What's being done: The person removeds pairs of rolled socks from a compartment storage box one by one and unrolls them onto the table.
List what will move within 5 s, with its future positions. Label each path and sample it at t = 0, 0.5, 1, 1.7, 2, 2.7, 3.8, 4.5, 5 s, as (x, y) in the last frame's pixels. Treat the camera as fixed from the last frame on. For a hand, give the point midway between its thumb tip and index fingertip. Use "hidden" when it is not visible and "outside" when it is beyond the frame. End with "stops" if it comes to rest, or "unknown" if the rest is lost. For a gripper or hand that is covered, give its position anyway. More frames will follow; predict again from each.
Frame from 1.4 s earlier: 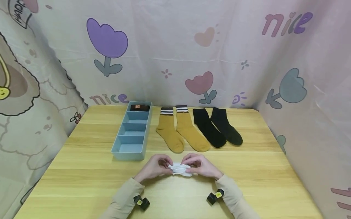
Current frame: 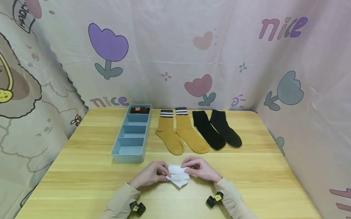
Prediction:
white ankle sock: (178, 175) (177, 174) (177, 175) (176, 178) (173, 179) (170, 178) (167, 177) stops
white ankle sock: (178, 177) (177, 178) (177, 178) (176, 181) (173, 182) (170, 181) (168, 180) stops
left hand: (166, 182) (162, 181) (165, 182) (163, 186) (160, 187) (158, 190) (155, 190) stops
right hand: (179, 172) (180, 173) (180, 171) (177, 170) (174, 172) (166, 167) (163, 160) (163, 162) (165, 157)

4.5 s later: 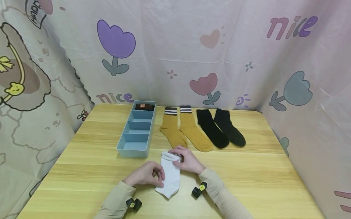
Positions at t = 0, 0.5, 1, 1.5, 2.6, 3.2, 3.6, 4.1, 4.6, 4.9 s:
white ankle sock: (171, 173) (170, 173) (170, 174) (170, 173) (177, 171) (177, 170) (176, 170) (174, 171) stops
left hand: (159, 186) (158, 186) (158, 186) (153, 181) (161, 175) (160, 166) (162, 160) (161, 158) (159, 154) (159, 153)
right hand: (167, 159) (169, 154) (171, 156) (178, 158) (185, 167) (189, 178) (186, 174) (182, 185) stops

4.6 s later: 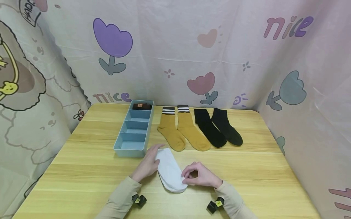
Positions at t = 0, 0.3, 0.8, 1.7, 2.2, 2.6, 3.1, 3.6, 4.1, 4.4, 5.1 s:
white ankle sock: (171, 170) (171, 170) (170, 170) (169, 172) (169, 174) (169, 175) (172, 173) (188, 174) (196, 173) (197, 173) (198, 175)
left hand: (157, 153) (156, 153) (156, 151) (156, 154) (157, 154) (157, 154) (160, 153) (173, 156) (181, 158) (181, 156) (181, 155)
right hand: (179, 183) (179, 183) (178, 183) (178, 183) (176, 183) (176, 183) (181, 181) (199, 183) (207, 182) (208, 182) (205, 179)

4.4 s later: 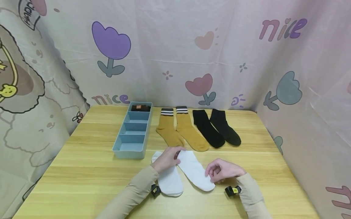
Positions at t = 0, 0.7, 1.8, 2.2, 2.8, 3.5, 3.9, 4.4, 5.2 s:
left hand: (180, 157) (179, 156) (132, 130) (115, 127) (116, 130) (115, 135) (116, 139) (117, 143) (116, 143)
right hand: (207, 182) (204, 179) (195, 152) (186, 139) (165, 123) (142, 110) (137, 111) (134, 115) (133, 118)

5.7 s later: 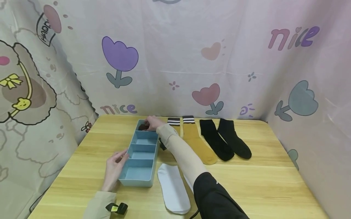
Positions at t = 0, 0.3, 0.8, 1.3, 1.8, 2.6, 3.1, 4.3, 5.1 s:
pair of brown socks: (144, 127) (145, 127) (148, 124) (157, 120) (204, 156) (230, 176) (233, 177) (235, 182) (234, 182)
left hand: (123, 153) (123, 153) (123, 152) (122, 151) (121, 148) (218, 177) (221, 178) (223, 187) (225, 191)
right hand: (140, 128) (141, 128) (142, 122) (153, 117) (197, 153) (225, 174) (232, 171) (233, 172) (231, 165)

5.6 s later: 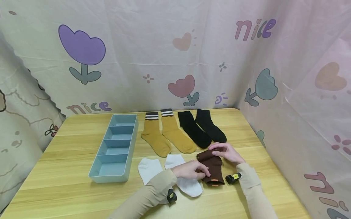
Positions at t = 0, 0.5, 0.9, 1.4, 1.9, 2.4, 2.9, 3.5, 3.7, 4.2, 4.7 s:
right hand: (208, 152) (207, 155) (205, 151) (204, 149) (204, 148) (206, 147) (207, 150) (207, 147) (206, 145) stops

